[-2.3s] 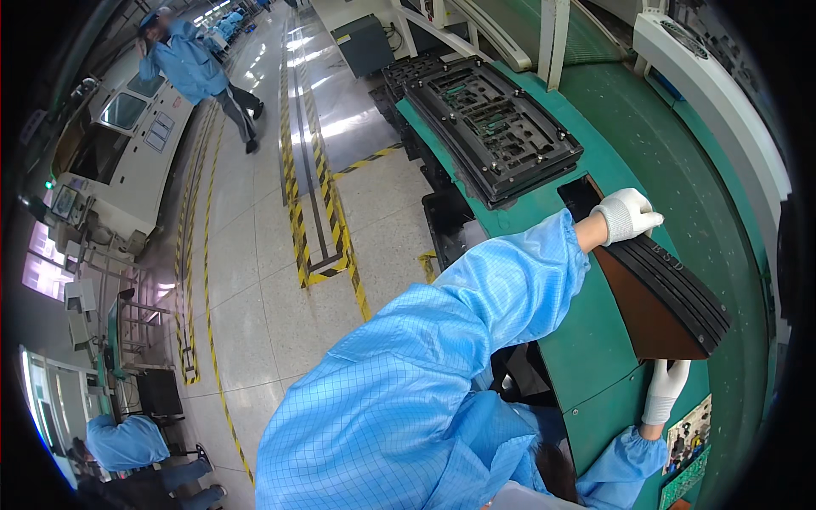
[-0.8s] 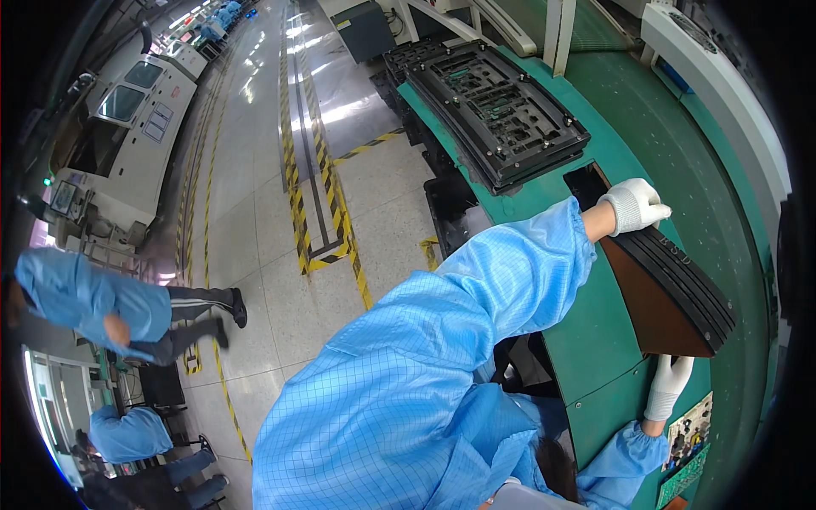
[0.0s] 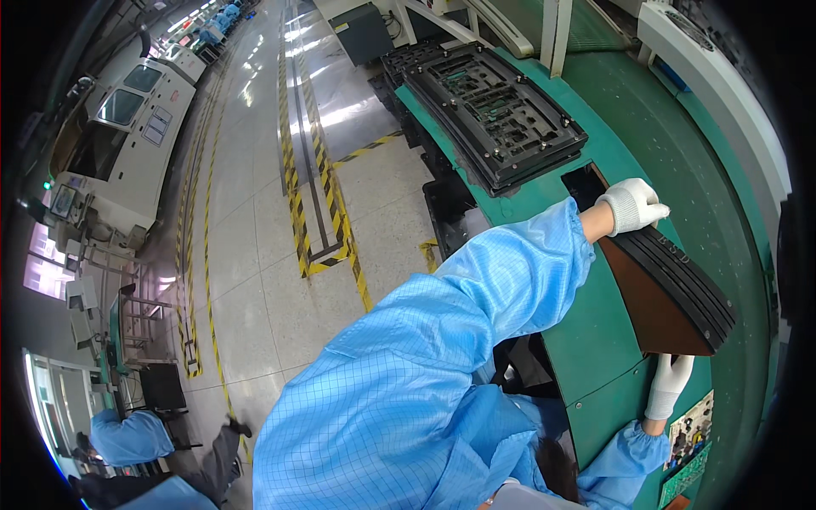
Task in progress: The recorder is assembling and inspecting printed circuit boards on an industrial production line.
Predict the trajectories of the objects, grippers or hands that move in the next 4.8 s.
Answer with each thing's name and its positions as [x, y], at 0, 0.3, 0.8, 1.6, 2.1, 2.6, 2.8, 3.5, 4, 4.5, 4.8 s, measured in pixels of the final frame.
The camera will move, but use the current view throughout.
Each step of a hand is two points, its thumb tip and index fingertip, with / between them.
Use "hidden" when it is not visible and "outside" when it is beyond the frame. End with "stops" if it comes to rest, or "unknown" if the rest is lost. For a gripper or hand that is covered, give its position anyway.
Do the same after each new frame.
left hand: [664, 213]/[649, 225] [664, 213]/[649, 225] [663, 214]/[648, 226] [647, 202]/[630, 206] [640, 183]/[621, 194] [638, 176]/[620, 188] [637, 172]/[619, 185] [638, 172]/[623, 181] [626, 163]/[620, 160] [637, 165]/[625, 169] [636, 163]/[624, 170]
right hand: [666, 344]/[675, 335] [666, 344]/[674, 336] [665, 344]/[672, 337] [654, 335]/[670, 320] [652, 326]/[665, 316] stops

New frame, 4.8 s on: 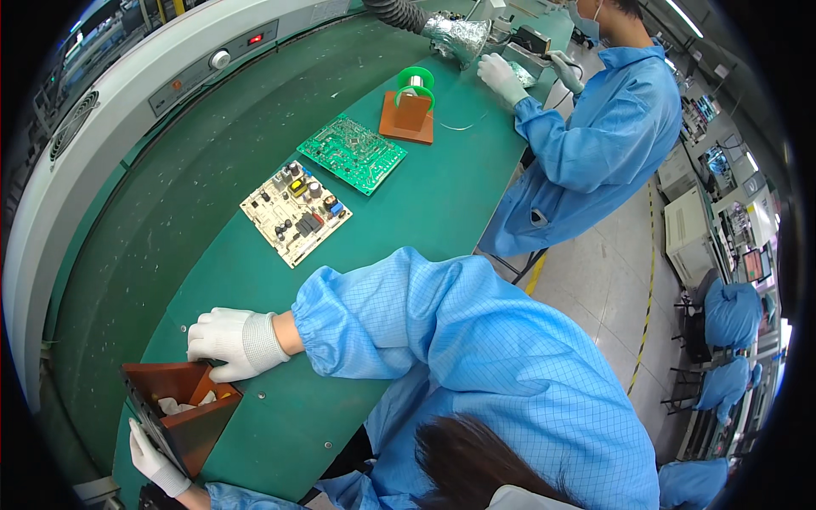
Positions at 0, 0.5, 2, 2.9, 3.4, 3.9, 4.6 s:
left hand: [125, 428]/[136, 425] [123, 431]/[139, 430] [123, 433]/[139, 434] [124, 435]/[141, 437] stops

